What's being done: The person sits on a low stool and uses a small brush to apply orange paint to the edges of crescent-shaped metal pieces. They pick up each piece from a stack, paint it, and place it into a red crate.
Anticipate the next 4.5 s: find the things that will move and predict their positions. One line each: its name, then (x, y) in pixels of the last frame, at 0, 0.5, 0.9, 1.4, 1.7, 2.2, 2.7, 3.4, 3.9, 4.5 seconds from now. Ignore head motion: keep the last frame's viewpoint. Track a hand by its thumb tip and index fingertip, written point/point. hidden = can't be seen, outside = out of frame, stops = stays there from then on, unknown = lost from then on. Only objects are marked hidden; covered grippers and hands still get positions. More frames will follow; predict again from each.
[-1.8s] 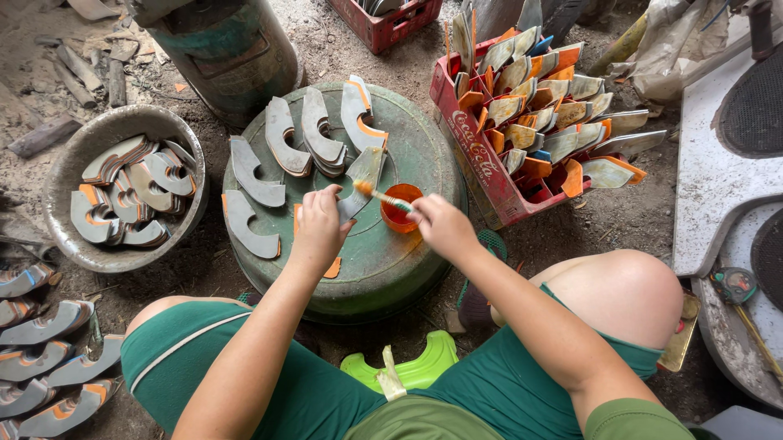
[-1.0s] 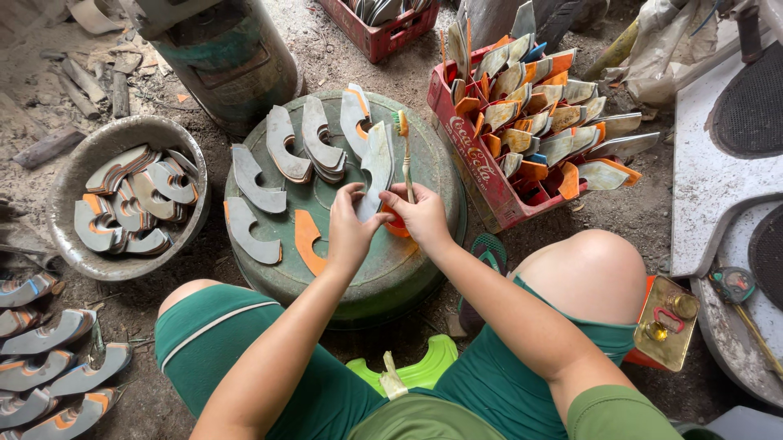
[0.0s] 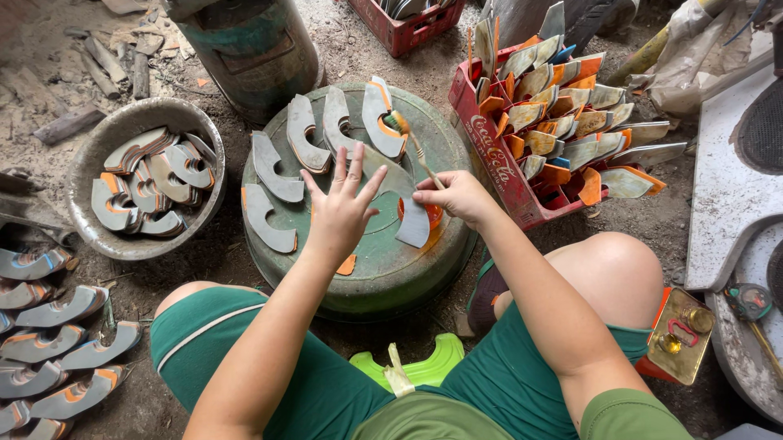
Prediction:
green and white toothbrush: (420, 154) (407, 172) (443, 204) (448, 197) (445, 223) (444, 225) (446, 218) (449, 218) (414, 197) (392, 200)
grey crescent-shaped piece: (416, 216) (418, 224) (359, 183) (359, 181) (379, 175) (384, 174) (383, 177) (385, 173) stops
left hand: (376, 213)/(384, 168) (380, 225)/(393, 190) (349, 219)/(324, 194) (359, 218)/(327, 197) (378, 211)/(348, 191) (383, 211)/(353, 190) (381, 214)/(354, 193) (382, 213)/(353, 192) (382, 213)/(360, 188) (377, 209)/(357, 189)
right hand: (420, 197)/(420, 192) (414, 213)/(412, 206) (451, 208)/(458, 203) (464, 207)/(476, 208) (455, 236)/(466, 232) (456, 239)/(466, 233) (451, 238)/(453, 241) (462, 239)/(451, 240) (418, 219)/(426, 218) (408, 222)/(417, 222)

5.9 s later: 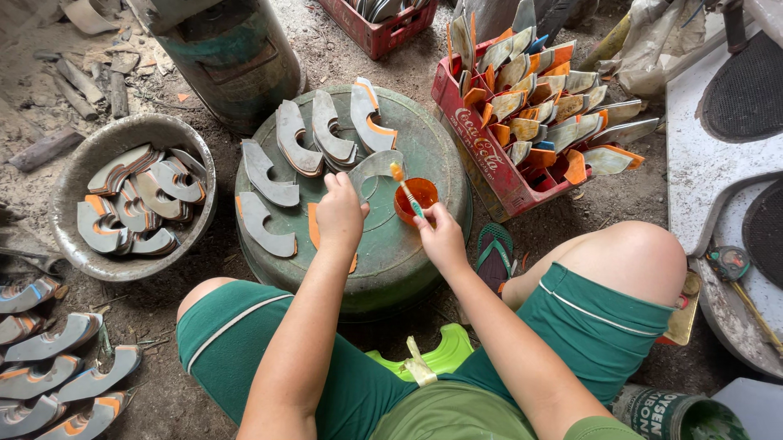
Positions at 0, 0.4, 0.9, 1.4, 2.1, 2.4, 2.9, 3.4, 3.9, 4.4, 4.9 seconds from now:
green and white toothbrush: (409, 196) (386, 201) (415, 189) (425, 178) (445, 192) (429, 201) (449, 199) (441, 205) (440, 211) (440, 184) (443, 181)
grey crescent-shaped piece: (372, 165) (380, 169) (370, 164) (376, 168) (377, 196) (391, 219) (395, 215) (394, 213) (398, 218) (409, 222) (423, 228)
left hand: (368, 208)/(342, 189) (373, 211)/(349, 190) (365, 206)/(338, 188) (369, 209)/(345, 188) (355, 198)/(392, 208) (365, 224)/(404, 228) (367, 219)/(406, 221) (366, 220)/(406, 223) (373, 221)/(410, 231) (380, 228)/(416, 240) (392, 233)/(423, 241)
right hand: (420, 217)/(428, 217) (400, 220)/(408, 217) (425, 210)/(433, 208) (435, 203)/(443, 201) (465, 198)/(467, 195) (445, 196)/(447, 199) (463, 211)/(465, 213) (454, 222)/(455, 216) (461, 208)/(457, 199) (464, 184)/(460, 176) (466, 176)/(463, 168)

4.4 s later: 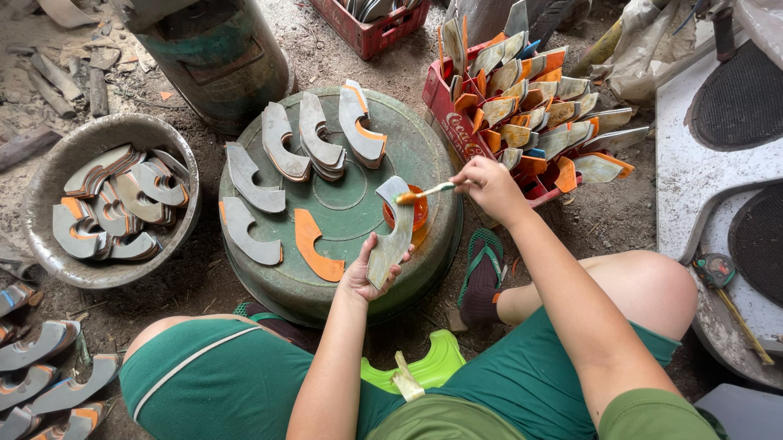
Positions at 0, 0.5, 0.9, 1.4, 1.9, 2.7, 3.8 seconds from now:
green and white toothbrush: (432, 191) (435, 188) (432, 185) (429, 185) (422, 196) (426, 184) (427, 212)
left hand: (370, 234)/(407, 246) (382, 239)/(414, 247) (377, 234)/(409, 242) (373, 231)/(408, 243) (369, 229)/(402, 239) (362, 229)/(396, 237) (356, 228)/(390, 232)
right hand: (456, 191)/(453, 183) (458, 183)/(455, 175) (456, 181)/(453, 176) (459, 188)/(456, 180) (448, 195)/(445, 187) (451, 189)/(447, 182) (454, 211)/(449, 203)

